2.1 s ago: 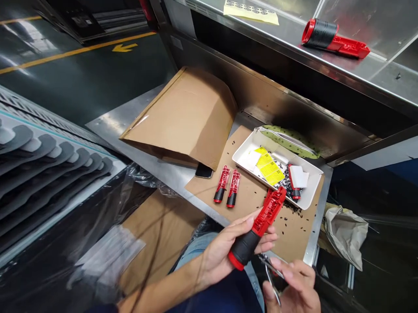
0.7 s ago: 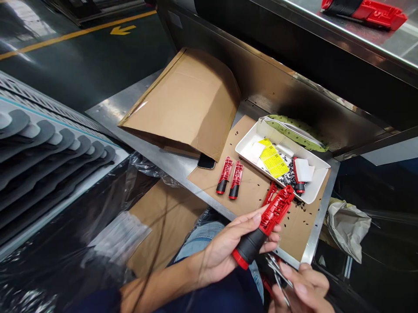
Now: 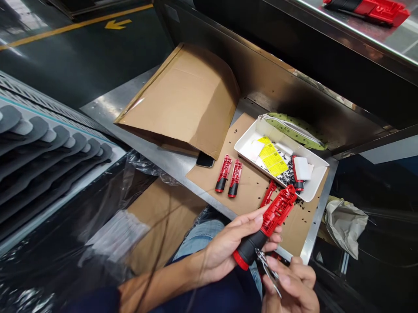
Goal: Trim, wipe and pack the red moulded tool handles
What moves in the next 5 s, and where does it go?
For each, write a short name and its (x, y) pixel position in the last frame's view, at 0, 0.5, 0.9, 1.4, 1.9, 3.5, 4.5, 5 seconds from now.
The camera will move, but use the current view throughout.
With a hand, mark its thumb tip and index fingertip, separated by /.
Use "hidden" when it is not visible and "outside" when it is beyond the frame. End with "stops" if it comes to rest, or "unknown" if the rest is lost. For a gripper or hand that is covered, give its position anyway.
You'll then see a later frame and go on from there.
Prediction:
red tool handle with black grip: (266, 227) (264, 227) (266, 229) (264, 229) (264, 231) hidden (264, 190) (264, 190)
red tool handle with black grip: (268, 194) (268, 194) (268, 194) (268, 194) (268, 194) (264, 220) (257, 228) (259, 230)
small metal nippers: (268, 270) (267, 266) (275, 274) (267, 269) (270, 272) (268, 261) (263, 273) (262, 276)
left hand: (268, 216)/(279, 213) (266, 213)/(278, 217) (266, 215)/(279, 217) (268, 218)/(278, 218) (265, 219)/(278, 218) (262, 203)/(274, 214) (258, 217)/(271, 203) (263, 221)/(272, 202)
right hand: (270, 278)/(275, 290) (261, 272)/(272, 279) (272, 285)/(280, 293) (260, 274)/(269, 281) (263, 280)/(275, 286) (276, 253)/(255, 248) (254, 278)/(268, 280) (249, 285)/(264, 287)

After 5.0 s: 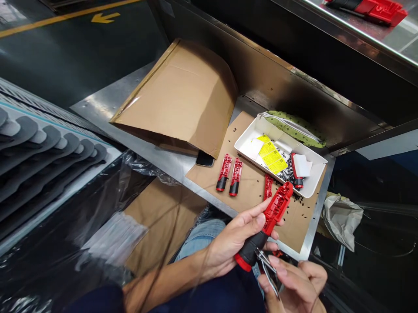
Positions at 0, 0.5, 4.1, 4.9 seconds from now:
red tool handle with black grip: (265, 226) (267, 227) (250, 188) (250, 188)
red tool handle with black grip: (236, 177) (236, 177) (235, 183) (258, 210)
small metal nippers: (268, 270) (277, 276) (280, 225) (272, 249)
left hand: (269, 216)/(275, 199) (274, 219)/(278, 200) (241, 186)/(237, 171) (258, 203)/(268, 197)
right hand: (257, 279)/(272, 280) (271, 279)/(282, 284) (274, 219)/(277, 210) (270, 257)/(287, 253)

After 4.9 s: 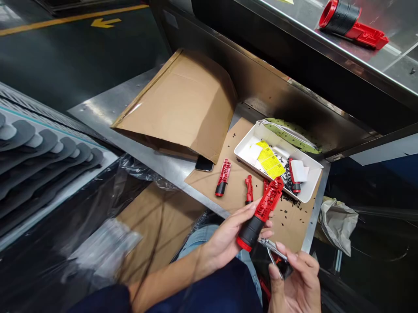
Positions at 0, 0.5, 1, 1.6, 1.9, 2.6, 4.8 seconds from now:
red tool handle with black grip: (261, 215) (263, 218) (267, 222) (268, 224) (270, 226) (270, 224) (250, 182)
small metal nippers: (273, 253) (270, 258) (271, 260) (272, 261) (277, 261) (284, 265) hidden
left hand: (258, 208)/(268, 201) (263, 213)/(269, 202) (267, 215)/(276, 207) (268, 213)/(279, 212) (269, 215)/(281, 211) (270, 211)/(281, 213) (222, 180)/(223, 177)
right hand: (271, 261)/(288, 256) (266, 265)/(276, 265) (266, 267)/(275, 269) (271, 268)/(279, 271) (284, 274)/(290, 280) (287, 276)/(294, 284) unknown

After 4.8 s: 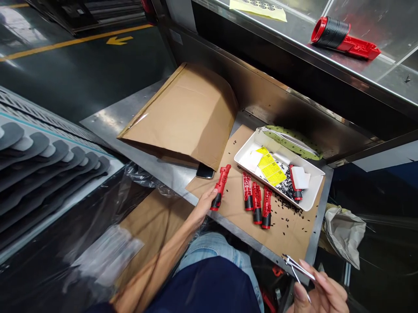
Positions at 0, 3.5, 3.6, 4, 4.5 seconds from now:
red tool handle with black grip: (220, 187) (272, 232) stops
small metal nippers: hidden hidden (291, 278) (279, 270) (285, 273)
left hand: (223, 187)/(224, 184) (269, 229)/(278, 220) (268, 227)/(279, 219) (268, 224)/(280, 220) (270, 222)/(281, 217)

